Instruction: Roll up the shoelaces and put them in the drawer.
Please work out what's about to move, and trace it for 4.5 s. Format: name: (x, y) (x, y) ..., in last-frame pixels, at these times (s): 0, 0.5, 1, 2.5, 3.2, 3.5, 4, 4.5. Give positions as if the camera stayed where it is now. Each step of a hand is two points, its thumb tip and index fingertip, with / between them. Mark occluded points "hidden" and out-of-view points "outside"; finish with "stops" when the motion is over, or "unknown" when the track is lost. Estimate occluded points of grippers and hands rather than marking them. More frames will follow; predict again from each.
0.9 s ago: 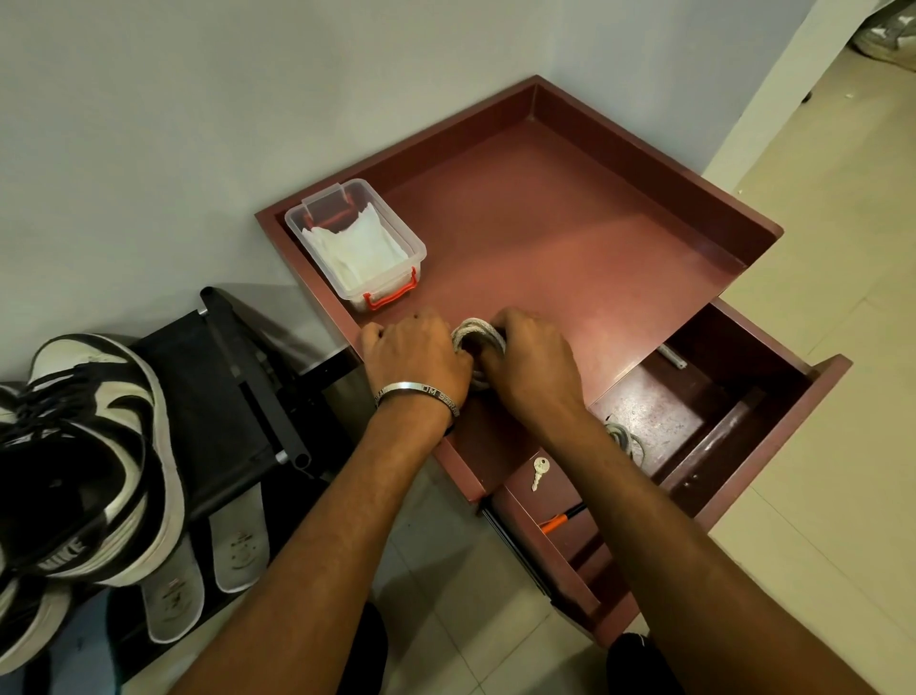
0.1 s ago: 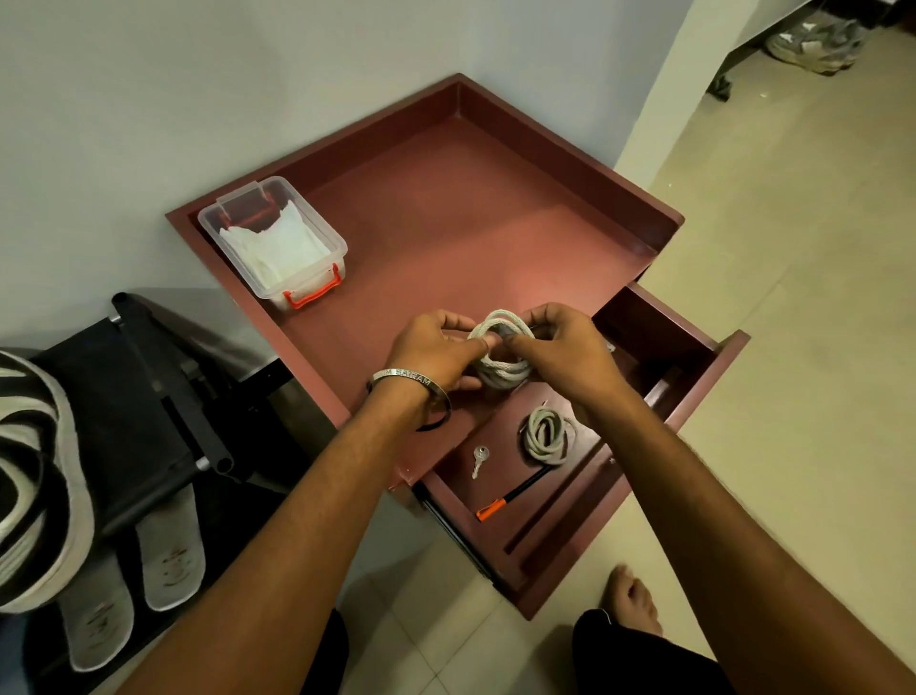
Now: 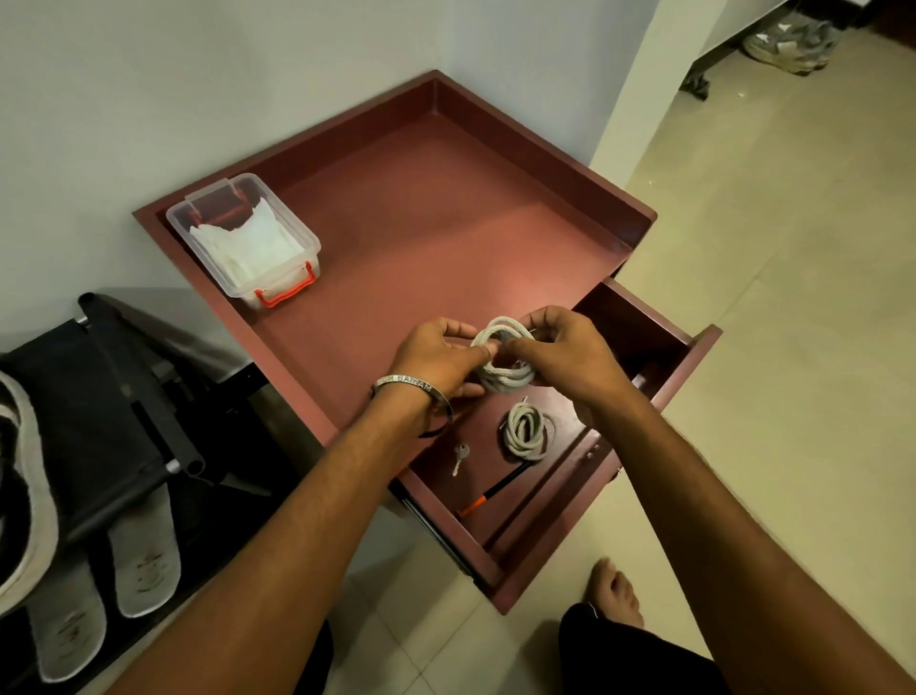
coiled white shoelace: (504, 354) (594, 402) (550, 434) (592, 448) (619, 463) (619, 463) hidden hidden
red-brown wooden drawer: (561, 434) (561, 434) (561, 434) (561, 434) (558, 425) (539, 407) (499, 395) (505, 397)
left hand: (496, 347)/(479, 338) (547, 394)/(537, 385) (516, 436)/(508, 426) (583, 439)/(574, 467) (663, 515)/(630, 474) (605, 477)/(575, 439) (520, 432)/(508, 387) (518, 437)/(498, 398)
right hand: (500, 341)/(514, 336) (573, 387)/(568, 375) (545, 417)/(525, 410) (587, 416)/(572, 406) (609, 473)/(593, 461) (568, 435)/(557, 438) (502, 393)/(489, 390) (516, 409)/(510, 382)

